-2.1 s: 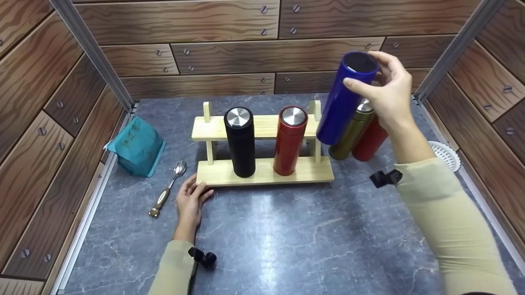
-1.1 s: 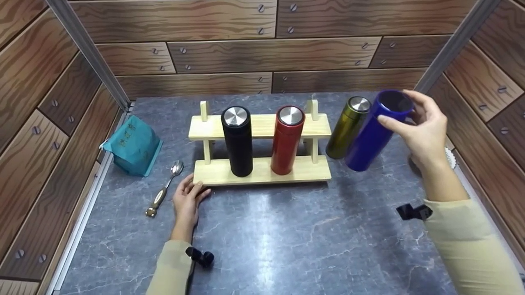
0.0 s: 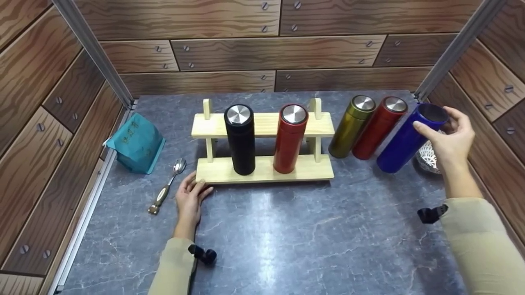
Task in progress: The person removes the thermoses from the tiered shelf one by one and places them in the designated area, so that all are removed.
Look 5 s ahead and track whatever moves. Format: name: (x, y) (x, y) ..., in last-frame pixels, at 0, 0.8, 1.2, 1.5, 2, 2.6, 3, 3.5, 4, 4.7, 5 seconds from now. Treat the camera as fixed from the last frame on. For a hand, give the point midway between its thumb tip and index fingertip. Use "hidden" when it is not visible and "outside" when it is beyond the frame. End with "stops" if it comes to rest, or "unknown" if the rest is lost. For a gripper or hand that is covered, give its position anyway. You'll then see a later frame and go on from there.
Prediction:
right hand: (430, 122) (427, 120) (426, 119) (430, 122) (432, 132) (422, 142) (410, 144) (386, 147) (363, 147) (336, 141) (326, 136)

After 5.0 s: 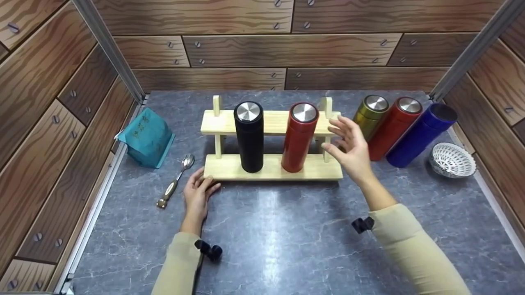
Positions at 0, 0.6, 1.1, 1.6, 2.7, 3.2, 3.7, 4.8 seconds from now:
red thermos with silver cap: (299, 138) (299, 138) (299, 138) (298, 138) (312, 148) (323, 154) (342, 157) (373, 154)
right hand: (337, 136) (323, 129) (314, 130) (311, 127) (325, 136) (338, 143) (358, 146) (392, 145)

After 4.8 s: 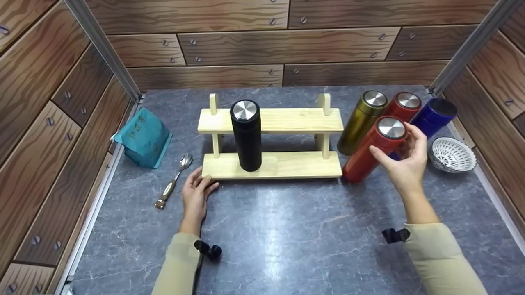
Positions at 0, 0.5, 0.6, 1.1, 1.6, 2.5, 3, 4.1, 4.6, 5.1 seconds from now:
right hand: (391, 141) (388, 141) (387, 141) (387, 143) (388, 146) (395, 165) (391, 171) (352, 166) (329, 161) (307, 156)

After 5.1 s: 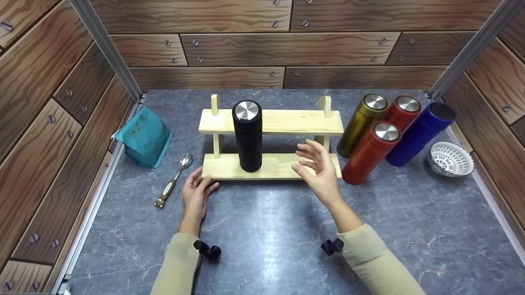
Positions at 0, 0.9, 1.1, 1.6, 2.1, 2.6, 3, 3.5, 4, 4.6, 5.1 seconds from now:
black thermos with silver cap: (249, 137) (249, 137) (249, 137) (249, 135) (249, 135) (251, 140) (259, 144) (273, 147) (287, 149) (305, 154) (322, 158)
right hand: (307, 158) (271, 144) (267, 141) (262, 135) (259, 132) (262, 137) (270, 141) (285, 144) (299, 148) (318, 154) (335, 159)

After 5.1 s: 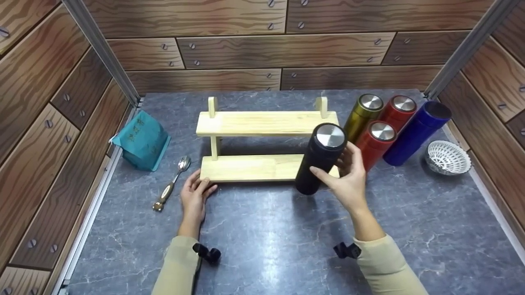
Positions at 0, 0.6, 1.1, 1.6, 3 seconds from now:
black thermos with silver cap: (319, 159) (342, 164) (360, 170) (385, 176) (404, 155)
right hand: (332, 159) (355, 163) (373, 169) (398, 177) (416, 152)

